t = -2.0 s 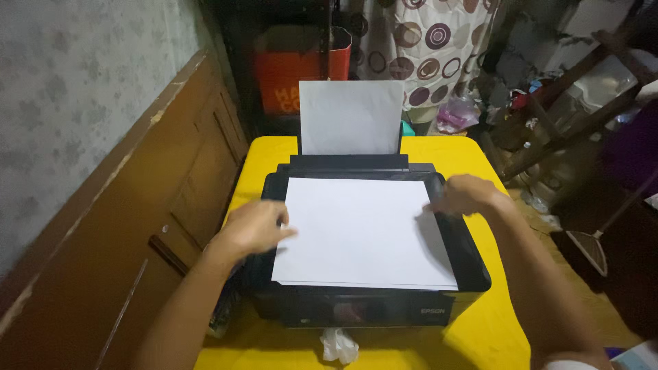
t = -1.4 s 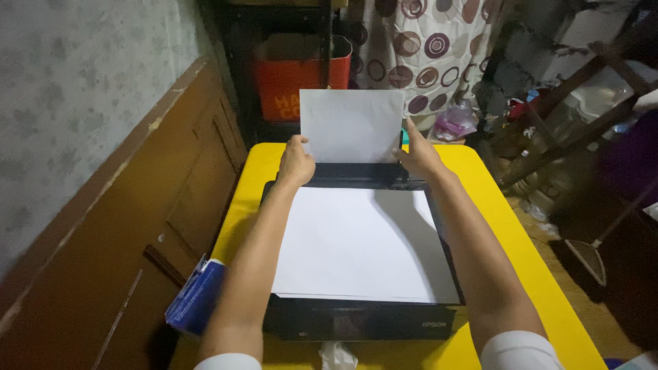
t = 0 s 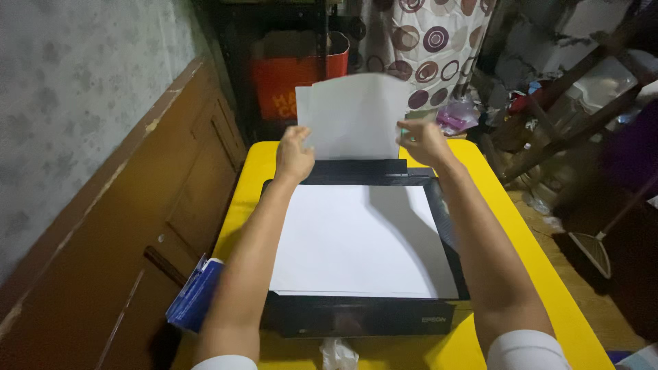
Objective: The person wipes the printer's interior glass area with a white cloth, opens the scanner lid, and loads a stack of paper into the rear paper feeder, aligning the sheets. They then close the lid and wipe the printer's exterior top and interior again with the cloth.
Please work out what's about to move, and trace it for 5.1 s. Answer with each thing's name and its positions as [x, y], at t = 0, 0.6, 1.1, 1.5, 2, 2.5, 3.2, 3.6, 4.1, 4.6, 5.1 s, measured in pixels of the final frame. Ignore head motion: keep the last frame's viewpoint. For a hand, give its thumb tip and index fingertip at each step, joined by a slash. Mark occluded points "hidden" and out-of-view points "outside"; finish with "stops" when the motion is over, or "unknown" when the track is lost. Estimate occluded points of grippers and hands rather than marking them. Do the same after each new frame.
white paper sheet: [356, 123] [374, 122] [339, 135] [358, 190] [360, 237] stops
white paper sheet: [303, 106] [303, 106] [303, 106] [303, 106] [303, 106] [303, 106] [346, 130] [345, 130] [345, 132] [346, 131] [344, 126]
left hand: [310, 146]/[308, 128] [306, 114]/[285, 84] [285, 106]/[280, 122] [279, 158]/[279, 159] [292, 216]/[285, 208] [308, 171]/[300, 153] [302, 165]/[295, 139] [306, 168]/[298, 144] [309, 170]/[312, 153] [301, 154]/[296, 131] [303, 141]/[287, 109]
right hand: [397, 140]/[398, 122] [416, 92]/[415, 85] [411, 118]/[421, 110] [441, 151]/[445, 150] [423, 203]/[428, 194] [401, 157]/[405, 135] [395, 150]/[401, 121] [393, 151]/[396, 127] [390, 149]/[387, 140] [402, 125]/[394, 122] [401, 134]/[396, 120]

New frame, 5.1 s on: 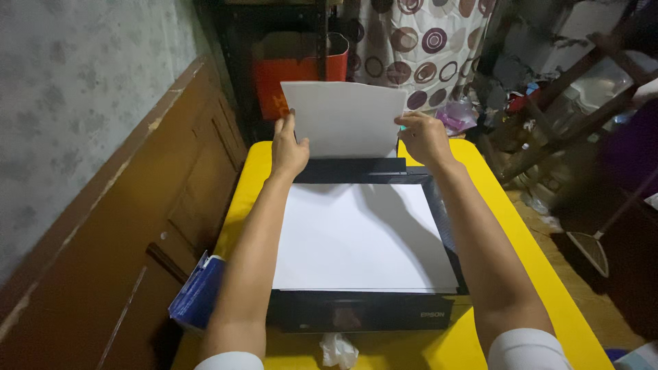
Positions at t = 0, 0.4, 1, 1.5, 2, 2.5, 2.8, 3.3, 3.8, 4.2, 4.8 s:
white paper sheet: [345, 124] [340, 130] [340, 118] [348, 116] [348, 116] [360, 76] [387, 108] [373, 196] [364, 225] [364, 235] [361, 238]
white paper sheet: hidden hidden hidden hidden hidden [295, 111] [317, 133] [333, 122] stops
left hand: [304, 140]/[289, 109] [310, 144]/[292, 118] [313, 148]/[290, 124] [325, 153]/[302, 121] [324, 152]/[299, 121] [314, 148]/[283, 114] [305, 130]/[269, 99] [311, 150]/[304, 128] [299, 202]/[288, 174] [297, 223]/[289, 187] [310, 166]/[294, 144]
right hand: [401, 134]/[396, 120] [393, 146]/[393, 121] [390, 150]/[389, 122] [389, 163]/[386, 129] [386, 155]/[383, 133] [407, 119]/[413, 93] [452, 96]/[454, 74] [406, 152]/[395, 130] [416, 180]/[404, 153] [411, 189]/[400, 164] [385, 157]/[385, 131]

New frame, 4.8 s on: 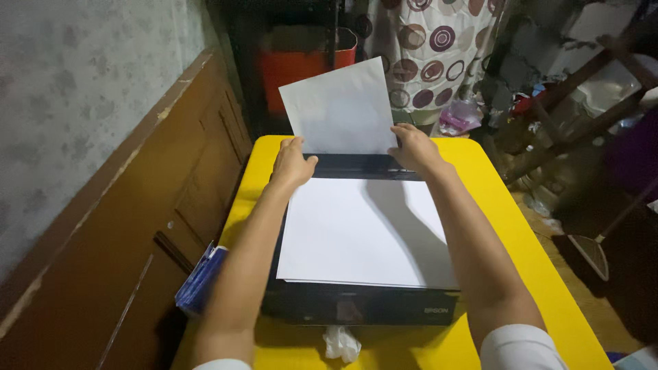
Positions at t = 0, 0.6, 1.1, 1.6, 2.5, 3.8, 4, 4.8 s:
white paper sheet: [340, 113] [338, 109] [350, 112] [364, 105] [337, 141] [373, 249] stops
left hand: [316, 159]/[300, 136] [309, 155]/[298, 135] [319, 152]/[312, 134] [310, 125]/[311, 104] [312, 159]/[296, 137] [325, 277]/[305, 211] [317, 286]/[300, 228] [317, 285]/[306, 240]
right hand: [391, 151]/[392, 126] [388, 153]/[388, 129] [387, 155]/[390, 131] [409, 124]/[431, 97] [408, 163]/[407, 149] [421, 206]/[420, 190] [425, 201]/[426, 181] [425, 199]/[429, 179]

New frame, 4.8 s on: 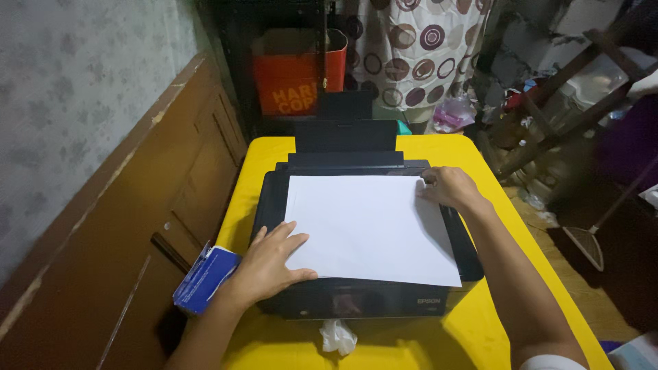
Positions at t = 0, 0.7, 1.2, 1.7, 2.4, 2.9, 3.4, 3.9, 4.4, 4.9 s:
white paper sheet: [367, 227] [367, 226] [366, 227] [366, 217] [339, 111] [372, 95] [344, 88] [353, 96] [355, 108] [350, 121]
left hand: [316, 279]/[304, 235] [315, 275]/[304, 232] [316, 277]/[303, 233] [313, 269]/[297, 227] [317, 158]/[302, 132] [314, 133]/[322, 115] [304, 123]/[310, 95] [315, 138]/[308, 108] [315, 152]/[304, 126] [309, 150]/[300, 126]
right hand: [420, 194]/[424, 175] [427, 197]/[427, 178] [425, 197]/[422, 176] [417, 176]/[419, 161] [413, 145]/[417, 130] [411, 131]/[411, 127] [400, 113]/[397, 117] [398, 129]/[398, 133] [401, 127]/[402, 123] [400, 130]/[404, 116]

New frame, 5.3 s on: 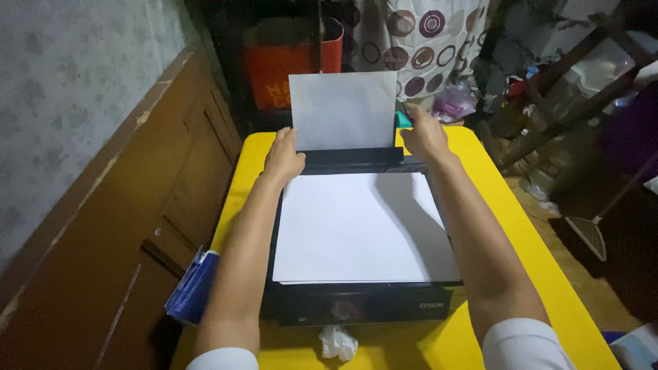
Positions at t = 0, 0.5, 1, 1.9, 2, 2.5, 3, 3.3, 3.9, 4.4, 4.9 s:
white paper sheet: [360, 225] [360, 225] [360, 225] [360, 220] [360, 217] [351, 135] [363, 99] [353, 67] [364, 83] [348, 119] [348, 112]
white paper sheet: [343, 116] [312, 87] stops
left hand: [302, 155]/[292, 128] [311, 206]/[306, 179] [311, 206]/[300, 177] [308, 198]/[294, 164] [303, 189]/[287, 155] [285, 149]/[283, 144] [314, 124]/[310, 118] [309, 101]/[311, 99] [311, 126]/[301, 107] [298, 107]/[289, 110] [302, 110]/[281, 100]
right hand: [404, 133]/[410, 106] [404, 195]/[398, 172] [408, 199]/[400, 171] [389, 177]/[394, 168] [392, 174]/[396, 165] [420, 135]/[415, 135] [404, 122]/[405, 112] [399, 90]/[396, 91] [396, 100]/[395, 97] [391, 120]/[391, 126] [397, 129]/[401, 121]

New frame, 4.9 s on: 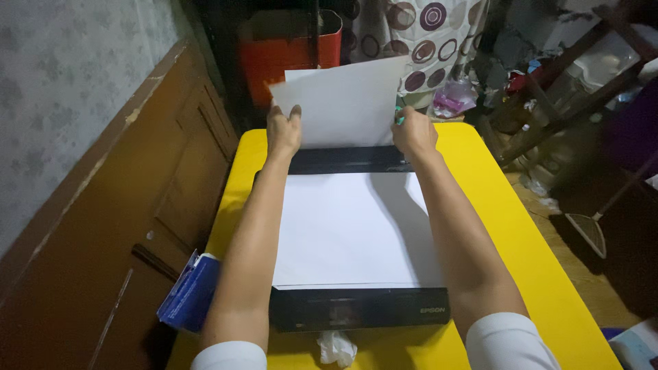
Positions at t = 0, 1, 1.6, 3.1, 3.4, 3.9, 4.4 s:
white paper sheet: [357, 227] [357, 227] [357, 227] [359, 227] [358, 226] [357, 229] [345, 211]
white paper sheet: [344, 108] [346, 110] [346, 112] [336, 134] stops
left hand: [297, 106]/[274, 96] [292, 110]/[291, 110] [292, 126]/[283, 114] [292, 177]/[292, 173] [295, 171]/[293, 169] [309, 171]/[307, 168] [316, 155]/[303, 139]
right hand: [395, 125]/[400, 117] [394, 127]/[393, 114] [394, 135]/[394, 117] [385, 198]/[384, 169] [384, 198]/[382, 166] [373, 181]/[372, 159] [368, 154]/[371, 149]

